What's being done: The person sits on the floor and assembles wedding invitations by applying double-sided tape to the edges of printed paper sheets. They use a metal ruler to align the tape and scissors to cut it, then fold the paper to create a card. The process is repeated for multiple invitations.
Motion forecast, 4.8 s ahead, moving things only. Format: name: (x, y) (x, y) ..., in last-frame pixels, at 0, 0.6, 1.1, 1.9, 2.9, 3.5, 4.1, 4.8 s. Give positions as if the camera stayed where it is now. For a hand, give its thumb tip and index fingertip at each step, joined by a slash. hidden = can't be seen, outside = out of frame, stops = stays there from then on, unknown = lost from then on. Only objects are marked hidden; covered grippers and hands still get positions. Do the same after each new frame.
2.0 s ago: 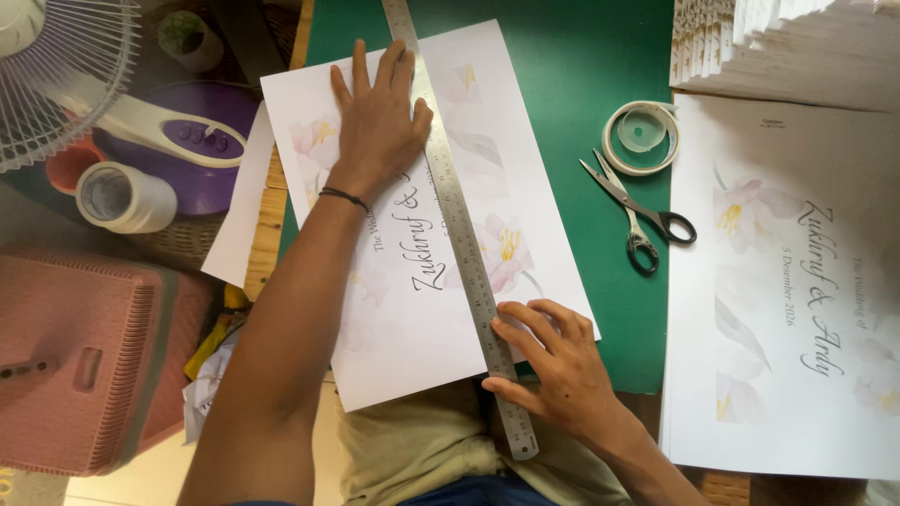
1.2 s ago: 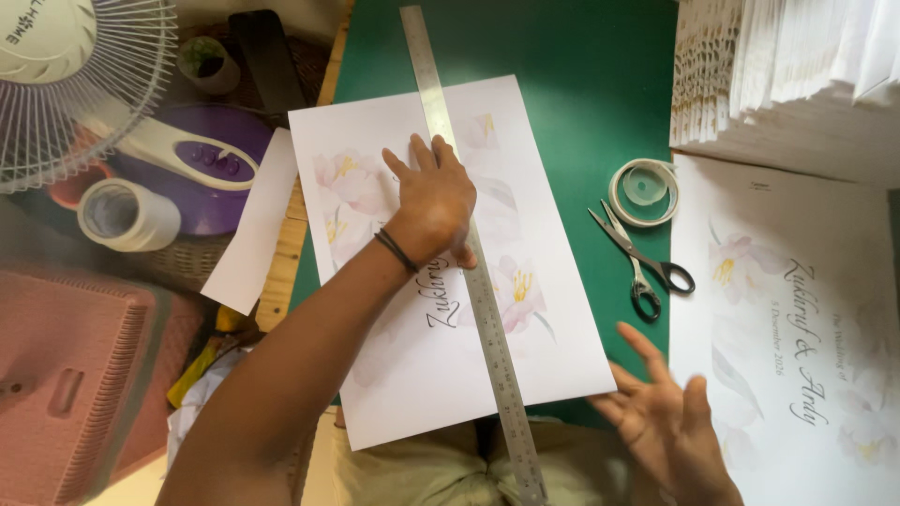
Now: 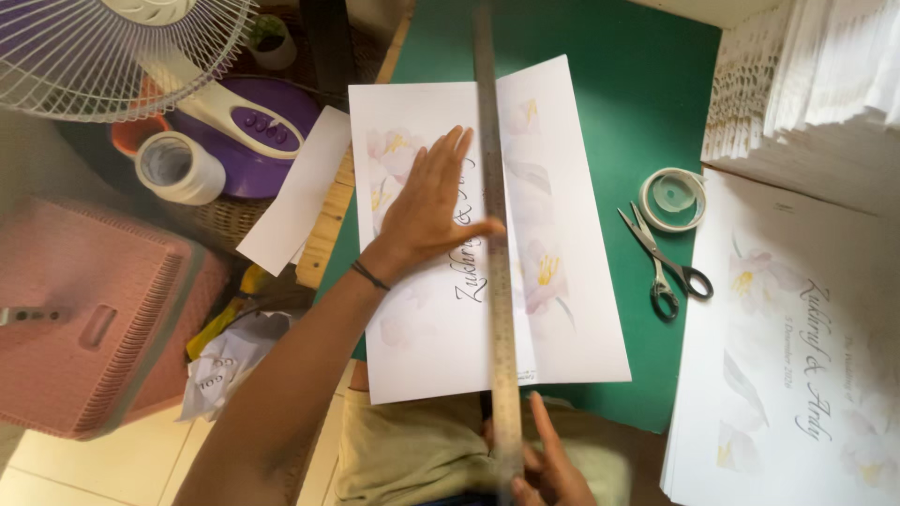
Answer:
long metal ruler: (496, 239) (580, 452) (487, 242) (481, 231) (554, 238) (498, 30) (507, 222) (498, 226)
folded floral invitation sheet: (478, 239) (469, 242) (434, 246) (436, 236) (409, 225) (526, 298) (443, 248) (444, 244)
clear round plastic lid: (672, 193) (672, 193) (664, 188) (481, 67) (625, 272) stops
left hand: (504, 234)/(465, 131) (461, 188)/(440, 128) (499, 275)/(486, 180) (495, 276)/(477, 182) (482, 381)/(485, 326) (467, 131)/(439, 76) (473, 131)/(460, 77) (488, 142)/(464, 89)
right hand: (514, 472)/(538, 400) (558, 400)/(551, 388) (639, 200)/(656, 178) (469, 79)/(477, 71) (535, 413)/(541, 388) (589, 418)/(571, 356) (515, 416)/(522, 352) (519, 395)/(535, 347)

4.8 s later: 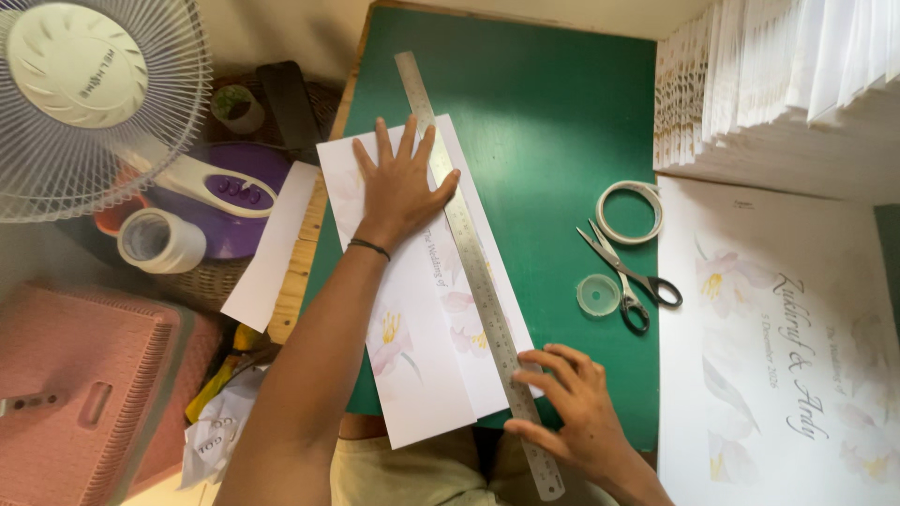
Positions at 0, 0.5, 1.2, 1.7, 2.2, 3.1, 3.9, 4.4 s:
clear round plastic lid: (598, 294) (598, 294) (598, 294) (598, 294) (598, 294) (598, 294) (550, 298) (471, 153)
left hand: (456, 176)/(429, 128) (457, 170)/(428, 127) (485, 288)/(453, 179) (483, 285)/(460, 187) (490, 284)/(451, 177) (500, 278)/(473, 211) (501, 318)/(472, 215) (501, 318)/(461, 216)
right hand: (508, 427)/(519, 377) (508, 413)/(525, 360) (580, 455)/(544, 380) (513, 172)/(463, 178) (563, 325)/(525, 291) (538, 449)/(527, 370) (556, 328)/(554, 314) (477, 169)/(466, 168)

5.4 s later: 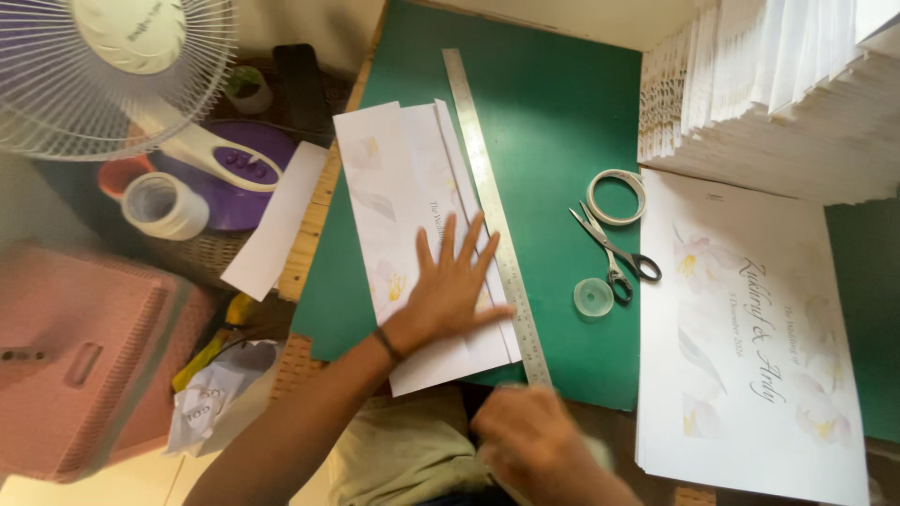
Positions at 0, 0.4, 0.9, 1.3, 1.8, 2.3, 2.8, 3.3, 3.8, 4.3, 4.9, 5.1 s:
long metal ruler: (499, 232) (520, 240) stops
folded floral invitation sheet: (426, 246) (454, 281) (801, 367) (825, 367) (825, 367) (825, 367) (825, 367) (825, 367) hidden hidden hidden hidden
double-sided tape roll: (616, 197) (616, 197) (616, 197) (616, 197) (616, 197) (616, 197) (616, 197) (616, 197) (616, 197) (621, 224) (540, 271) (532, 335)
flat floral invitation sheet: (745, 326) (745, 326) (745, 326) (745, 326) (745, 326) (749, 321) (744, 318) (866, 407) (420, 345) hidden hidden hidden
flat floral invitation sheet: hidden hidden hidden hidden hidden hidden hidden hidden (416, 361) (342, 353) (335, 327) (339, 315)
left hand: (518, 314)/(495, 227) (478, 425)/(481, 332) (487, 414)/(494, 346) (481, 393)/(483, 336) (474, 383)/(478, 332) unknown
right hand: (504, 433)/(501, 412) (505, 418)/(498, 423) (757, 499)/(728, 495) (661, 483)/(658, 416) (683, 477)/(644, 430) (683, 467)/(677, 438) (677, 475)/(682, 448) (832, 432)/(852, 376) (564, 258)/(567, 253) (599, 238)/(613, 240) (549, 298)/(546, 299) (550, 369)/(533, 354)

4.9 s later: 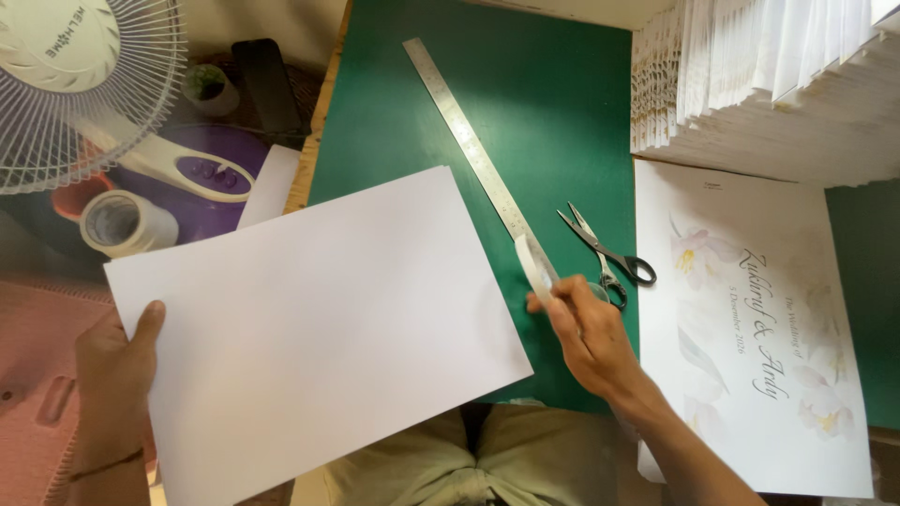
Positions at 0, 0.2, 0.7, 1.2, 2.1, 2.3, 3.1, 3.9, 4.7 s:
double-sided tape roll: (537, 273) (531, 343) (542, 410) (551, 436) (550, 431) (553, 433) (569, 412) (540, 359) (541, 357)
black-handled scissors: (602, 252) (602, 252) (602, 252) (602, 252) (602, 252) (602, 252) (602, 252) (598, 254) (589, 366)
flat floral invitation sheet: (321, 330) (322, 323) (347, 321) (334, 313) (336, 309) (336, 313) (351, 304) (325, 323) (322, 326)
left hand: (156, 310)/(163, 317) (137, 295)/(93, 273) (524, 349)/(531, 353) (437, 158)/(437, 155) (443, 153)/(428, 125) (442, 153)/(425, 128) (532, 414)/(540, 364) (517, 336)/(507, 363) (523, 332)/(510, 340)
right hand: (547, 302)/(544, 302) (548, 380)/(530, 362) (540, 444)/(539, 443) (543, 432)/(543, 403) (548, 422)/(538, 406) (548, 421)/(538, 405) (549, 419)/(549, 390) (612, 291)/(622, 265) (642, 370)/(603, 345)

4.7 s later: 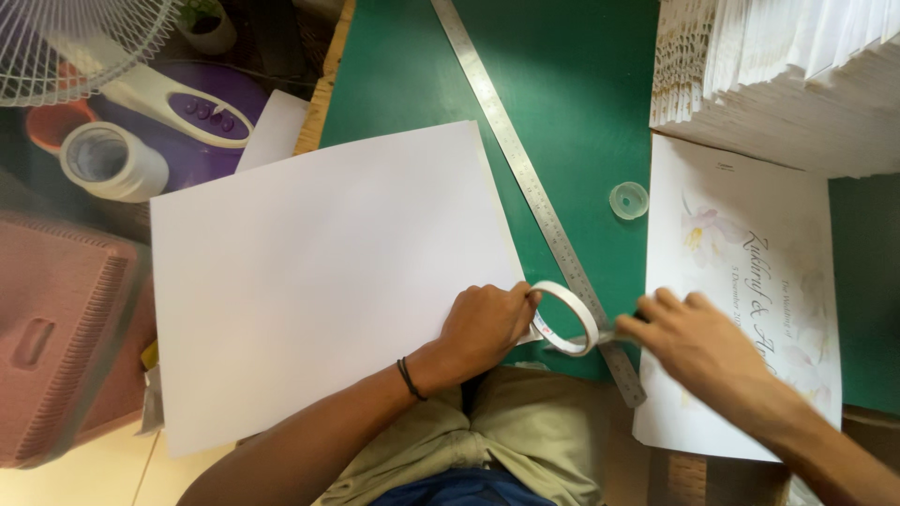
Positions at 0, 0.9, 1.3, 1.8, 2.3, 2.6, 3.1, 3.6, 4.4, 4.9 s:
double-sided tape roll: (562, 319) (603, 357) (547, 353) (548, 397) (554, 398) (558, 395) (560, 391) (577, 381) (554, 364) (557, 329)
black-handled scissors: (598, 337) (598, 242) (598, 242) (598, 242) (598, 242) (598, 242) (598, 242) (598, 242) (620, 243) (580, 338)
flat floral invitation sheet: hidden (588, 231) (588, 231) (504, 248) (502, 237) (501, 234) (496, 238) (532, 216) (495, 230) (479, 221)
flat floral invitation sheet: (335, 281) (302, 282) (320, 282) stops
left hand: (540, 297)/(526, 305) (464, 328)/(472, 252) (526, 311)/(530, 307) (459, 121)/(456, 120) (461, 124)/(459, 120) (464, 119)/(455, 99) (465, 114)/(453, 87) (529, 375)/(549, 318) (532, 340)/(546, 326) (533, 309)/(516, 317)
right hand: (653, 341)/(614, 316) (572, 395)/(571, 377) (539, 397)/(535, 386) (547, 399)/(537, 369) (546, 396)/(537, 377) (549, 391)/(539, 377) (548, 383)/(538, 367) (557, 383)/(550, 364) (631, 278)/(629, 245) (629, 340)/(590, 315)

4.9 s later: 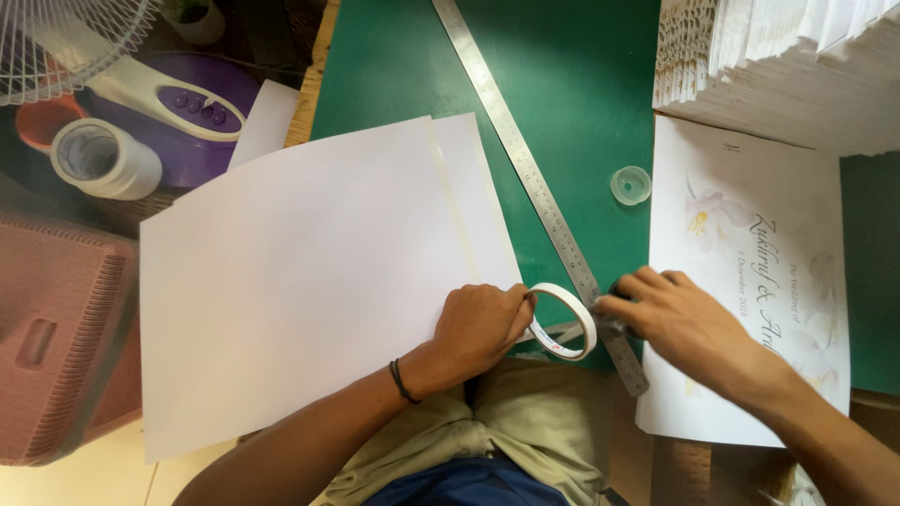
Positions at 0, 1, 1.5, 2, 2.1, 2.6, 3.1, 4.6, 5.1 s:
double-sided tape roll: (560, 322) (614, 241) (642, 193) stops
black-handled scissors: (584, 327) (614, 269) stops
flat floral invitation sheet: (475, 211) (491, 226) (495, 256) (509, 284) (504, 286) (367, 385) hidden hidden hidden
flat floral invitation sheet: (309, 278) (309, 280) (305, 277) (306, 276) (296, 280) (334, 143) (334, 307) (566, 434) (552, 431)
left hand: (534, 300)/(518, 309) (533, 298)/(526, 279) (467, 386)/(475, 312) (480, 359)/(502, 305) (477, 381)/(481, 320) (176, 324)/(199, 313) (131, 496)/(152, 474) outside/(148, 494) outside
right hand: (634, 330)/(594, 304) (605, 280)/(601, 274) (507, 289)/(508, 265) (528, 295)/(533, 278) (526, 292)/(532, 275) (668, 363)/(645, 325) (439, 387)/(413, 381) outside outside

